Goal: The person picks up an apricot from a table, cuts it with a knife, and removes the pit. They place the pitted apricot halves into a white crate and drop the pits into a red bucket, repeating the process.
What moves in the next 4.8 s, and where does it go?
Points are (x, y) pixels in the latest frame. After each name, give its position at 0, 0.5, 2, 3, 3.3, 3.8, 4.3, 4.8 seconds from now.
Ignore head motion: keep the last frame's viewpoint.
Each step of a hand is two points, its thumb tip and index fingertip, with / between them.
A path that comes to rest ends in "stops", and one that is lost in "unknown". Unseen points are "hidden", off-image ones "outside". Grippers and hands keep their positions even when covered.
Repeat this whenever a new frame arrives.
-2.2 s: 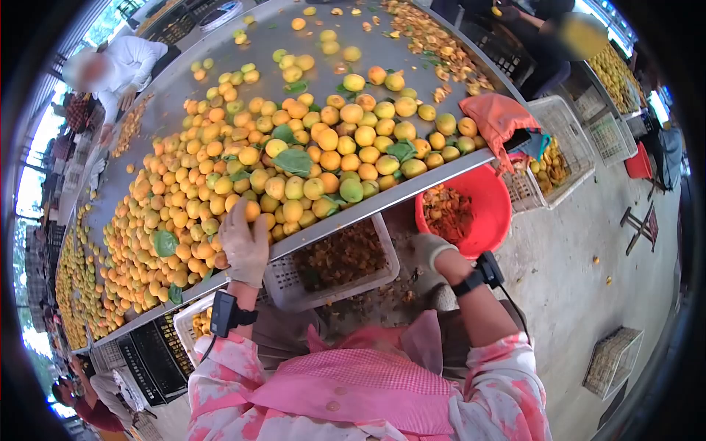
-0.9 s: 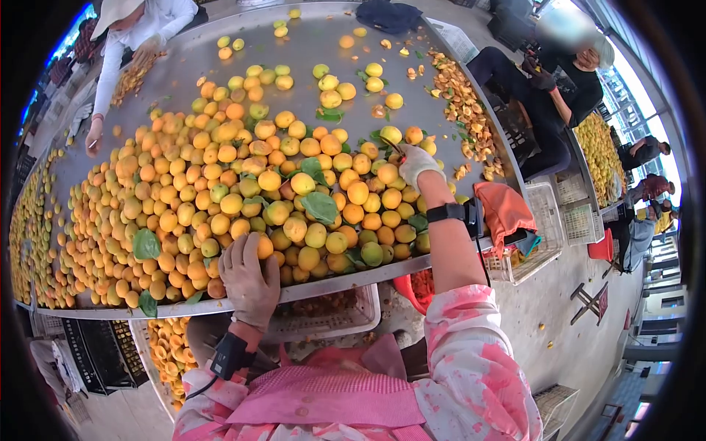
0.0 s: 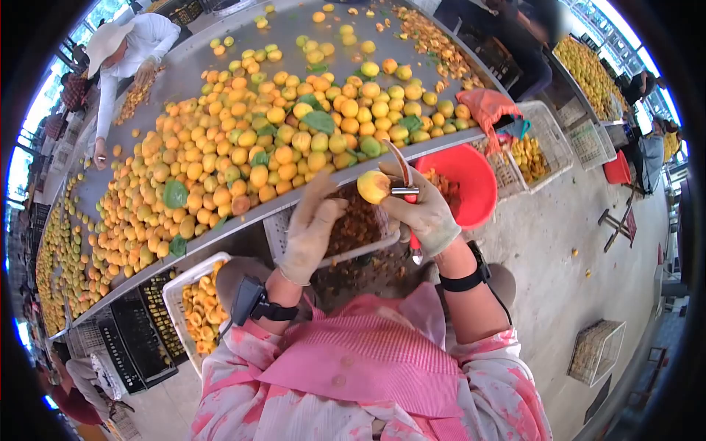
yellow apricot with a brown blemish: (374, 186) (363, 252) (385, 260) (375, 276) (382, 276) (390, 276) (387, 282) (378, 292)
red-handled curved pitting knife: (410, 198) (408, 253) (426, 271) (410, 283) (410, 282) (412, 281) (408, 283) (407, 293)
left hand: (332, 205)/(326, 176) (363, 277)/(368, 254) (374, 281)/(386, 244) (366, 286)/(381, 252) (363, 283)/(387, 251) (370, 288)/(395, 251) (367, 302)/(389, 257) (379, 317)/(392, 270)
right hand: (385, 202)/(384, 170) (412, 266)/(410, 247) (429, 294)/(426, 279) (411, 299)/(411, 285) (409, 301)/(408, 290) (410, 298)/(405, 287) (405, 299)/(397, 297) (404, 308)/(395, 299)

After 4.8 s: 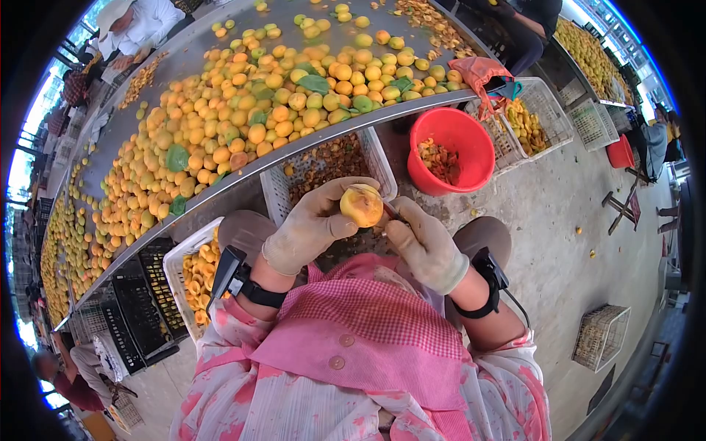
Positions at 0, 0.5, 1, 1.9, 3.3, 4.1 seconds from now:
yellow apricot with a brown blemish: (361, 205) (357, 195) (356, 196) (380, 194) (459, 142) (467, 144)
red-handled curved pitting knife: (393, 213) (389, 217) (390, 220) (400, 214) (467, 149) (475, 161)
left hand: (360, 226)/(375, 188) (358, 217)/(364, 173) (363, 222)/(362, 174) (383, 210)/(388, 178) (460, 139)/(461, 140) (465, 144)/(468, 140)
right hand: (390, 227)/(381, 222) (384, 235)/(387, 208) (392, 239)/(395, 215) (396, 231)/(406, 217) (472, 160)/(474, 154) (476, 170)/(482, 166)

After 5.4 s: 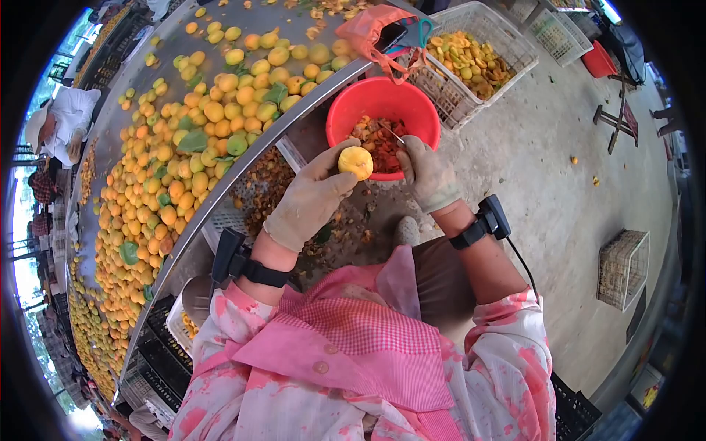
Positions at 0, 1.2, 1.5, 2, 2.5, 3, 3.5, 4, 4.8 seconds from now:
yellow apricot with a brown blemish: (355, 163) (274, 248) (239, 254) (233, 260) (239, 259) (221, 262) (190, 282) (197, 284) (201, 281)
red-handled curved pitting knife: (400, 140) (286, 249) hidden hidden hidden (238, 268) (232, 281) (228, 284) (220, 281)
left hand: (355, 178)/(360, 146) (276, 267)/(272, 224) (218, 264)/(252, 230) (230, 275)/(244, 240) (250, 276)/(250, 252) (210, 271)/(231, 244) (175, 290)/(199, 263) (182, 288)/(205, 261) (202, 290)/(211, 268)
right hand: (401, 155)/(405, 146) (286, 266)/(300, 212) (255, 281)/(259, 226) (249, 274)/(252, 223) (250, 264)/(260, 222) (229, 280)/(231, 231) (225, 294)/(226, 246) (219, 295)/(219, 244) (219, 295)/(209, 250)

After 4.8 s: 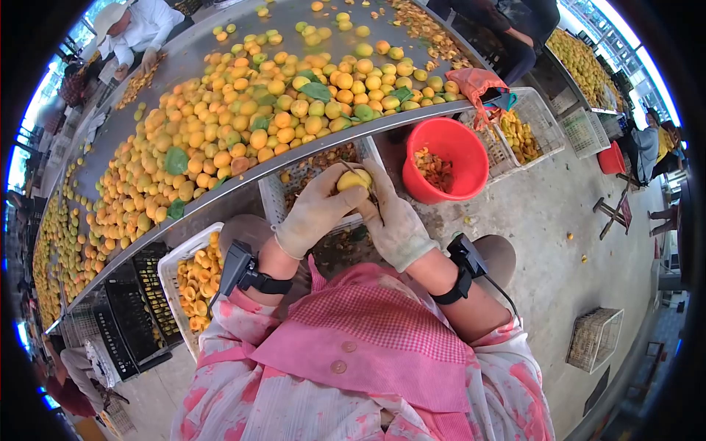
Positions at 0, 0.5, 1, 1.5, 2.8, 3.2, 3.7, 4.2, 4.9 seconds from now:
yellow apricot with a brown blemish: (354, 182) (347, 182) (338, 174) (326, 179) (307, 196) (311, 210) (305, 219) (314, 210) (314, 205)
red-handled curved pitting knife: (371, 191) (359, 183) (353, 188) hidden (333, 200) (324, 214) (326, 221) (337, 225) (413, 183)
left hand: (362, 187)/(365, 177) (344, 177)/(358, 173) (325, 179)/(348, 170) (344, 188)/(338, 185) (326, 198)/(322, 199) (327, 222)/(314, 216) (321, 229)/(319, 217) (321, 212)/(328, 206) (311, 218)/(324, 189)
right hand: (363, 203)/(374, 161) (354, 197)/(365, 156) (346, 207)/(361, 159) (339, 206)/(345, 166) (320, 207)/(318, 184) (313, 238)/(303, 195) (315, 253)/(300, 207) (311, 236)/(315, 186) (413, 143)/(383, 126)

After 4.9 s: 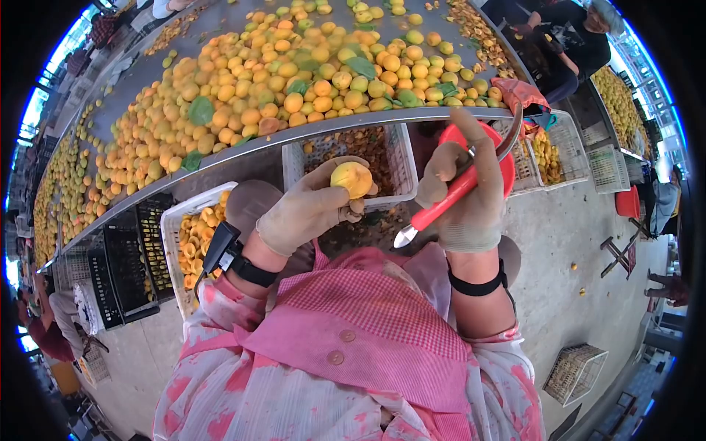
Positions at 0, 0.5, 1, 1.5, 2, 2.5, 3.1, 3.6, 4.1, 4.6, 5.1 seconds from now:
yellow apricot with a brown blemish: (351, 180) (360, 189) (374, 198) (387, 200) (382, 195) (358, 176) (363, 179) (356, 190) (363, 173) (369, 185) (366, 211)
red-handled curved pitting knife: (466, 180) (461, 171) (498, 190) (505, 190) (504, 170) (452, 161) (399, 186) (396, 187) (419, 184) (414, 192) (402, 207)
left hand: (346, 193)/(364, 165) (351, 198)/(376, 164) (378, 224)/(391, 175) (389, 212)/(404, 177) (367, 178)/(399, 180) (358, 177)/(372, 151) (366, 211)/(367, 145) (377, 207)/(373, 162) (370, 208)/(367, 151) (372, 217)/(366, 167) (381, 252)/(369, 189)
right hand: (475, 139)/(445, 114) (483, 123)/(462, 112) (484, 156)/(451, 129) (456, 149)/(457, 118) (434, 156)/(429, 120) (440, 141)/(415, 127) (378, 166)/(364, 157) (375, 184)/(359, 167) (409, 171)/(394, 144) (382, 196)/(374, 171) (360, 222)/(360, 182)

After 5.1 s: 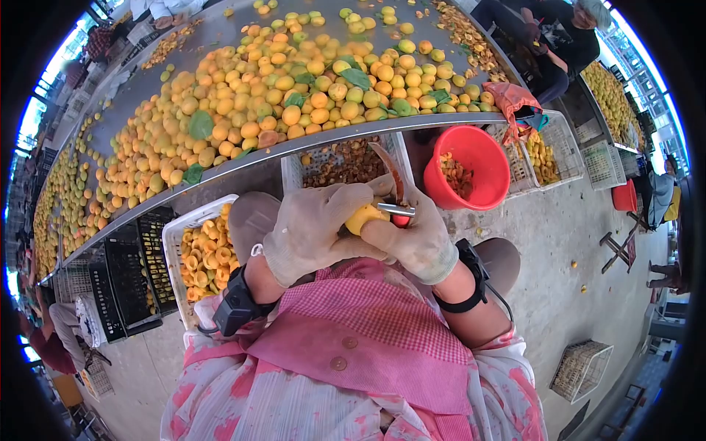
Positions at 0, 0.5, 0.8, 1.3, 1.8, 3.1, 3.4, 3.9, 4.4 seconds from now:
yellow apricot with a brown blemish: (366, 217) (364, 217) (363, 220) (357, 223) (354, 207) (329, 180) (329, 176) (333, 174) (332, 169)
red-handled curved pitting knife: (400, 212) (404, 204) (398, 207) (399, 213) (390, 199) (359, 201) (361, 200) (358, 198) hidden
left hand: (382, 256)/(369, 196) (385, 251)/(374, 190) (381, 249)/(367, 198) (376, 244)/(358, 210) (365, 228)/(362, 200) (337, 196)/(331, 148) (340, 193)/(328, 141) (336, 178)/(329, 139) (322, 172)/(340, 166)
right hand: (362, 228)/(360, 190) (373, 205)/(367, 184) (366, 216)/(362, 198) (367, 214)/(360, 205) (364, 210)/(358, 195) (353, 224)/(368, 172) (352, 217)/(368, 162) (349, 212)/(364, 161) (350, 208)/(368, 160)

